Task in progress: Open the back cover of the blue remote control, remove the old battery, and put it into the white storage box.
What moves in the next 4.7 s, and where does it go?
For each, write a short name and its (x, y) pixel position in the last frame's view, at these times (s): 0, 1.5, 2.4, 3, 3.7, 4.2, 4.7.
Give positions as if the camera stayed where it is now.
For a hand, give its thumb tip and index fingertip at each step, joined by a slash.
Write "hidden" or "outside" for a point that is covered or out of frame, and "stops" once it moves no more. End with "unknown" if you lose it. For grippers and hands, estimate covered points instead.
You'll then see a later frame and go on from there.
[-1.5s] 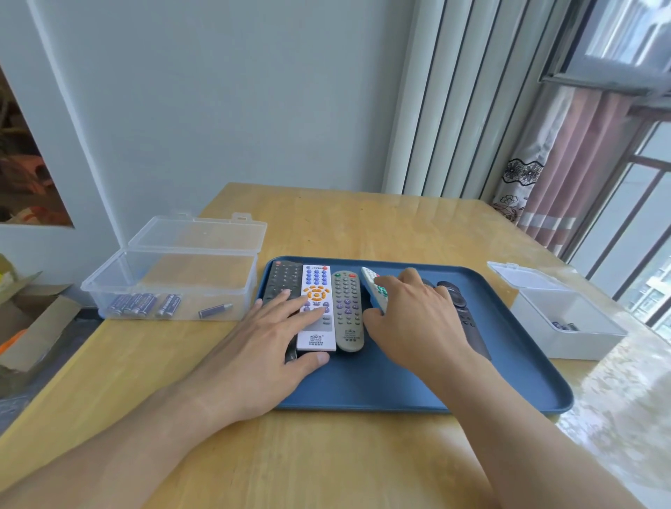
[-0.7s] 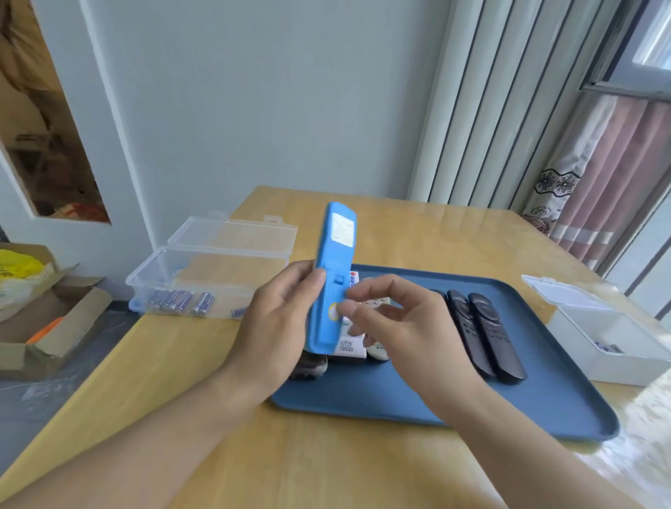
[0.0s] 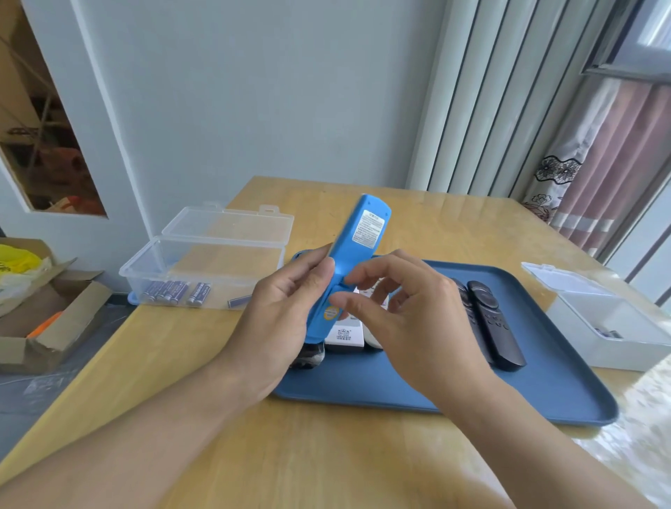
blue remote control: (347, 268) (337, 272) (342, 267) (343, 275) (345, 259) (326, 262) (339, 272)
blue battery cover: (330, 311) (400, 387) stops
red and black battery: hidden (329, 303) (334, 307) (335, 315) (328, 303) (323, 294) (334, 303)
left hand: (331, 264)/(354, 245) (322, 267)/(350, 255) (338, 273)/(351, 241) (341, 280)/(357, 253) (341, 265)/(352, 231) (311, 253)/(336, 238) (327, 263)/(350, 247)
right hand: (333, 298)/(348, 291) (345, 301)/(331, 291) (357, 281)/(344, 288) (346, 293)/(344, 292) (343, 289)/(342, 293) (367, 287)/(355, 290) (333, 321)/(321, 318)

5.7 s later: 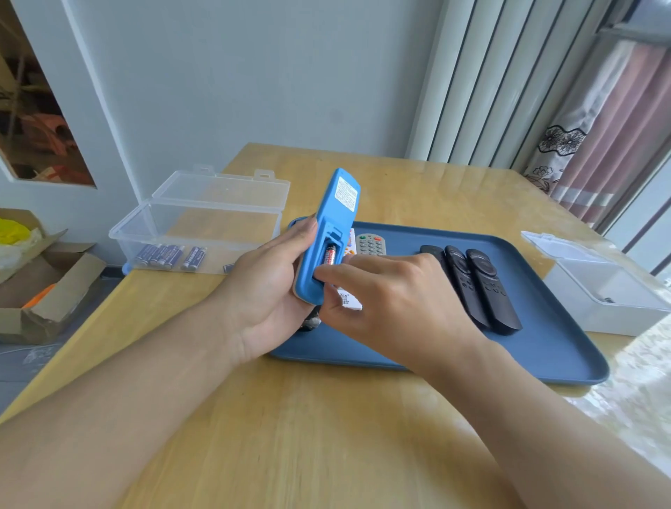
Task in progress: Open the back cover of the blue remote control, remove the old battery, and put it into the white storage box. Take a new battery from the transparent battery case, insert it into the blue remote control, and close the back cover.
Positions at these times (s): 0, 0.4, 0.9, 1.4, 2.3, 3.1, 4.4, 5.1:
blue remote control: (328, 236) (326, 239) (340, 252) (326, 240) (354, 244) (350, 241) (126, 169) (144, 169)
red and black battery: (328, 261) (323, 262) (375, 248) (423, 235) hidden hidden hidden hidden
purple battery: (190, 258) (190, 258) (190, 258) (190, 258) (190, 258) (190, 258) hidden (196, 222)
purple battery: (197, 259) (197, 259) (197, 259) (197, 259) (197, 259) (197, 259) hidden (197, 228)
left hand: (315, 221)/(346, 217) (313, 222)/(344, 225) (333, 241)/(363, 243) (310, 224)/(343, 229) (342, 235)/(377, 224) (331, 234)/(363, 227) (116, 178)/(134, 160) (130, 176)/(152, 161)
right hand: (338, 273)/(334, 283) (327, 281)/(319, 267) (326, 274)/(328, 273) (415, 204)/(392, 210) (604, 287)/(586, 278) (620, 291)/(628, 290) (233, 228)/(205, 248) (228, 226)/(229, 230)

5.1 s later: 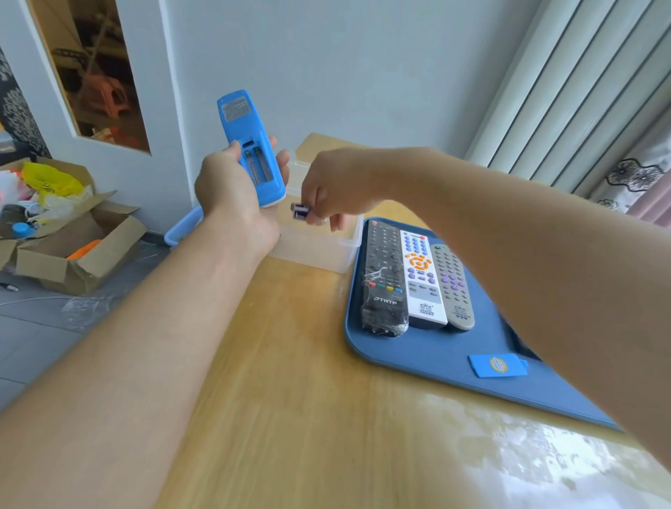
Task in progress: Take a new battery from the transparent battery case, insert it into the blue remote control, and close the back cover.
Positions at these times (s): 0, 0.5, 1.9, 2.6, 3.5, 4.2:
blue remote control: (252, 148) (401, 215) (447, 244) (459, 246) (448, 251) (434, 246)
purple battery: (300, 209) (531, 255) (528, 278) (515, 283) (466, 290) (452, 279)
purple battery: (301, 215) (551, 279) hidden hidden hidden (544, 298)
left hand: (238, 153)/(260, 140) (395, 203)/(407, 207) (433, 242)/(456, 229) (448, 248)/(466, 224) (452, 258)/(473, 251) (439, 263)/(458, 249)
right hand: (316, 216)/(317, 220) (509, 251)/(499, 245) (502, 278)/(504, 277) (476, 284)/(504, 273) (519, 238)/(512, 248) (508, 300)/(515, 256)

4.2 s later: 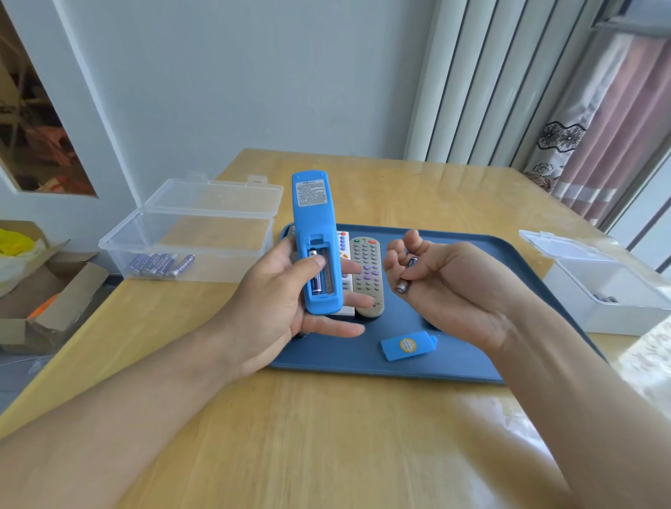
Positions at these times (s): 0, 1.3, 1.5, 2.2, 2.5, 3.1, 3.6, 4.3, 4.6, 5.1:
blue remote control: (318, 242) (316, 235) (325, 242) (331, 245) (321, 229) (327, 221) (333, 230) (311, 228) (312, 222) (322, 233)
blue battery cover: (408, 345) (408, 345) (408, 345) (408, 345) (408, 345) (408, 345) (408, 345) (402, 349) (401, 344) (386, 246)
purple battery: (316, 273) (315, 268) (322, 273) (327, 279) (323, 264) (325, 258) (340, 265) (313, 265) (308, 260) (317, 266)
purple battery: (407, 274) (369, 256) (368, 255) (350, 263) (335, 267) (337, 257) (348, 262) (323, 264) (319, 259) (328, 267)
left hand: (324, 258)/(344, 241) (325, 262)/(339, 234) (332, 268)/(349, 239) (334, 271)/(358, 240) (331, 256)/(343, 227) (317, 237)/(343, 215) (334, 253)/(356, 236) (319, 256)/(327, 231) (318, 251)/(330, 229) (311, 240)/(340, 226)
right hand: (401, 281)/(399, 237) (358, 259)/(355, 250) (356, 262)/(352, 241) (352, 272)/(352, 262) (344, 281)/(344, 264) (332, 283)/(373, 270) (350, 267)/(378, 275) (401, 358)/(398, 333) (398, 356)/(405, 342) (387, 249)/(376, 255)

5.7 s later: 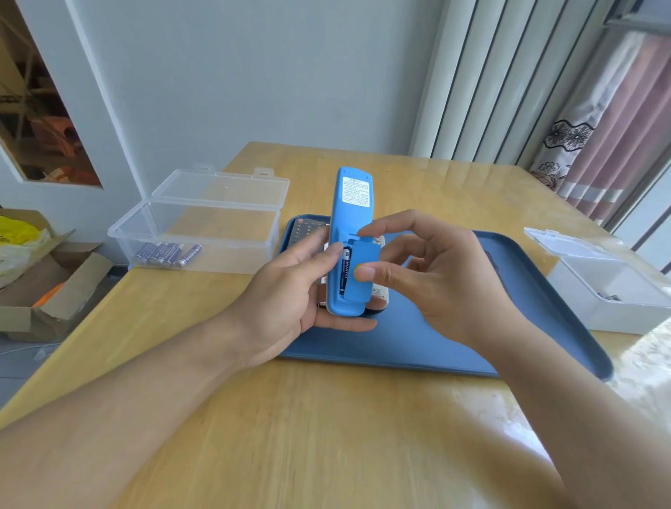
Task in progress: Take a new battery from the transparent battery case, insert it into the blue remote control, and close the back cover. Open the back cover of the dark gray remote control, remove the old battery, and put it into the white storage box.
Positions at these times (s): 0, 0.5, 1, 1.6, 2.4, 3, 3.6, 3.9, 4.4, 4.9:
blue remote control: (350, 240) (341, 230) (348, 228) (369, 227) (435, 224) (414, 260) (422, 273) stops
dark gray remote control: (442, 302) (442, 302) (442, 302) (442, 302) (442, 302) (442, 302) (442, 302) (442, 302) (442, 302) (437, 262)
left hand: (341, 246)/(372, 230) (341, 249)/(370, 230) (344, 247)/(373, 225) (343, 240)/(374, 230) (341, 266)/(353, 226) (355, 304)/(362, 263) (354, 306)/(362, 262) (354, 305)/(361, 262) (354, 308)/(362, 265) (396, 336)/(404, 281)
right hand: (358, 270)/(366, 241) (353, 268)/(360, 238) (349, 270)/(370, 227) (354, 273)/(398, 260) (436, 232)/(435, 209) (403, 262)/(412, 255) (412, 257)/(419, 273) (426, 272)/(442, 272) (429, 277)/(437, 255) (427, 277)/(441, 241)

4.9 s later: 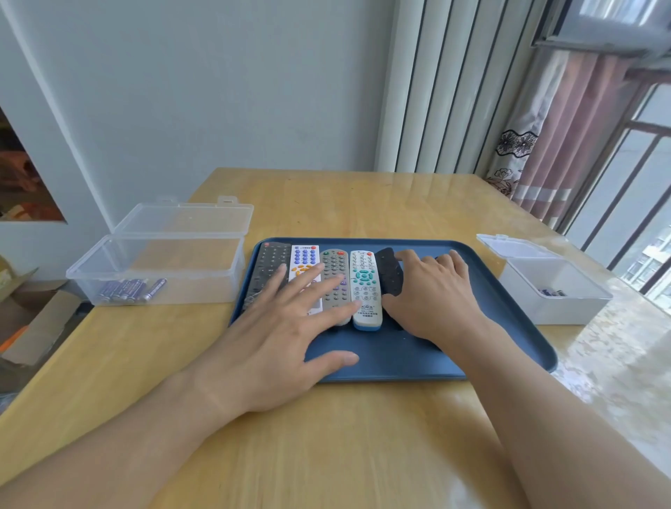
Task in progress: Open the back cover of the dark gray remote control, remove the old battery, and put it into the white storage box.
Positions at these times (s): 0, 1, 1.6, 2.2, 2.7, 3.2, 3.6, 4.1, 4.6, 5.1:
dark gray remote control: (390, 276) (274, 254) (266, 260) (242, 251) (236, 249) (291, 253) (291, 254) (301, 260) (304, 264) (287, 254)
dark gray battery cover: hidden (327, 252) (316, 264) (315, 260) (325, 352) (329, 356) stops
left hand: (356, 351)/(363, 297) (288, 252)/(286, 243) (297, 272)/(297, 259) (279, 248)/(281, 248) (256, 242)/(269, 248) (277, 247)/(323, 261) (279, 249)/(322, 265) (291, 258)/(328, 282) (296, 262)/(331, 285) (279, 248)/(319, 269)
right hand: (388, 290)/(400, 254) (319, 275)/(317, 246) (325, 261)/(325, 269) (326, 266)/(339, 264) (325, 342)/(354, 329) (303, 305)/(297, 275) (300, 311)/(295, 278) (293, 339)/(306, 287) (296, 343)/(309, 291) (287, 324)/(291, 273)

